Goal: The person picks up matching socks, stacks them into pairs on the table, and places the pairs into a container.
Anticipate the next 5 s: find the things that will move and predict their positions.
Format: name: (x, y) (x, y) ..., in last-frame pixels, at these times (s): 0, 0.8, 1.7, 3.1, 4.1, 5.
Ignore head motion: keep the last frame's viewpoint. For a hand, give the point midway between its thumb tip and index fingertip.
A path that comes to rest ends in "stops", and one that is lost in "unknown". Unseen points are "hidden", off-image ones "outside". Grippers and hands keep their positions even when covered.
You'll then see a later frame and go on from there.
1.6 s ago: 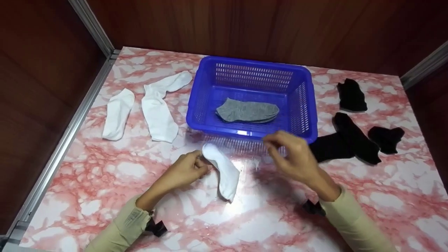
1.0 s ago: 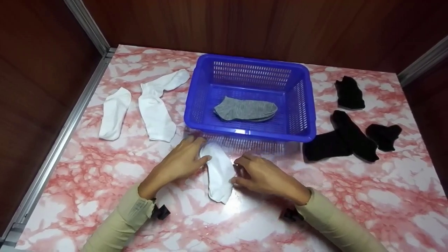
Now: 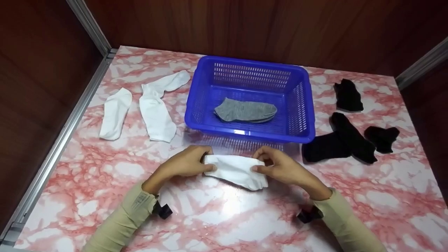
white ankle sock: (236, 171) (247, 169) (247, 168) (256, 167) stops
left hand: (217, 163) (222, 157) (223, 156) (192, 136) (168, 110) (166, 113)
right hand: (257, 163) (272, 167) (271, 164) (297, 128) (302, 88) (304, 91)

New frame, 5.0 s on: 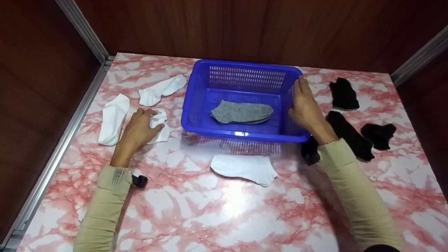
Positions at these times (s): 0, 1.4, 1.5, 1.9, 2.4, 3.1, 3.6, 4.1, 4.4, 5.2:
white ankle sock: (158, 126) (189, 157) (196, 159) (227, 166) (233, 176) (229, 176) (240, 174) (236, 172) (234, 171) (235, 167)
left hand: (163, 117) (195, 144) (201, 146) (226, 159) (233, 170) (220, 166) (227, 168) (224, 156) (218, 169) (212, 168)
right hand: (299, 91) (298, 87) (298, 86) (290, 120) (252, 172) (247, 174) (264, 163) (266, 164) (254, 180) (259, 175)

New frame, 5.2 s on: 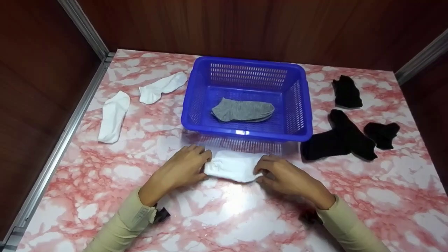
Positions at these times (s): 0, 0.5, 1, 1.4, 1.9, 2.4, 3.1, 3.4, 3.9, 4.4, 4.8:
white ankle sock: (235, 166) (240, 164) (246, 165) (244, 168) (244, 167) (241, 166) (242, 164) (245, 157) (250, 140) (250, 120) (249, 112)
left hand: (212, 166) (223, 159) (226, 152) (223, 161) (225, 156) (221, 157) (220, 153) (222, 146) (222, 133) (225, 112) (227, 100)
right hand: (260, 174) (264, 166) (273, 155) (271, 159) (269, 159) (270, 164) (270, 158) (274, 152) (280, 130) (277, 108) (272, 100)

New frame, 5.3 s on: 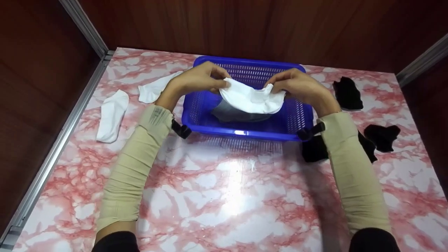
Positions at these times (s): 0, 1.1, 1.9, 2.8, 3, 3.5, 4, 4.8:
white ankle sock: (251, 99) (246, 108) stops
black ankle sock: (366, 147) (366, 147) (366, 147) (366, 147) (366, 147) (366, 147) (342, 131) (348, 136)
left hand: (233, 84) (224, 99) (222, 103) (218, 74) (215, 75) (208, 82) (201, 84) (199, 85)
right hand: (271, 88) (268, 100) (266, 104) (286, 81) (297, 78) (325, 85) (343, 113) (353, 123)

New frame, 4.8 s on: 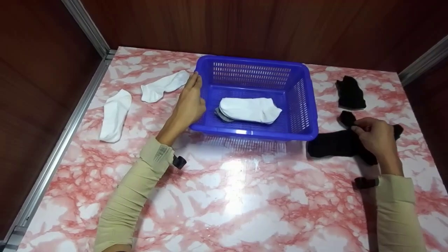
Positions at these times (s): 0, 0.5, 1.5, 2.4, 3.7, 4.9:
black ankle sock: (357, 137) (361, 131) (276, 159) (254, 176) (252, 172) (250, 168)
left hand: (203, 84) (203, 84) (203, 84) (205, 83) (237, 163) (230, 162)
right hand: (357, 122) (364, 114) (277, 151) (259, 165) (276, 167) (278, 166)

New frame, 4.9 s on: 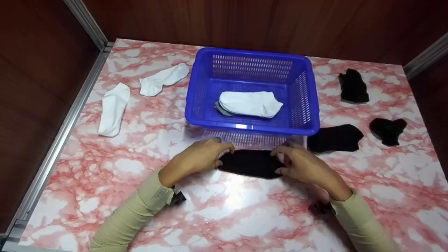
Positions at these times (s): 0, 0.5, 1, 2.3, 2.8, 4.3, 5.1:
black ankle sock: (335, 138) (335, 138) (335, 138) (335, 138) (331, 137) (303, 156) (248, 164)
left hand: (230, 157) (228, 157) (231, 151) (216, 79) (210, 73) stops
right hand: (278, 161) (278, 162) (278, 159) (342, 119) (336, 128) (308, 152) (254, 159)

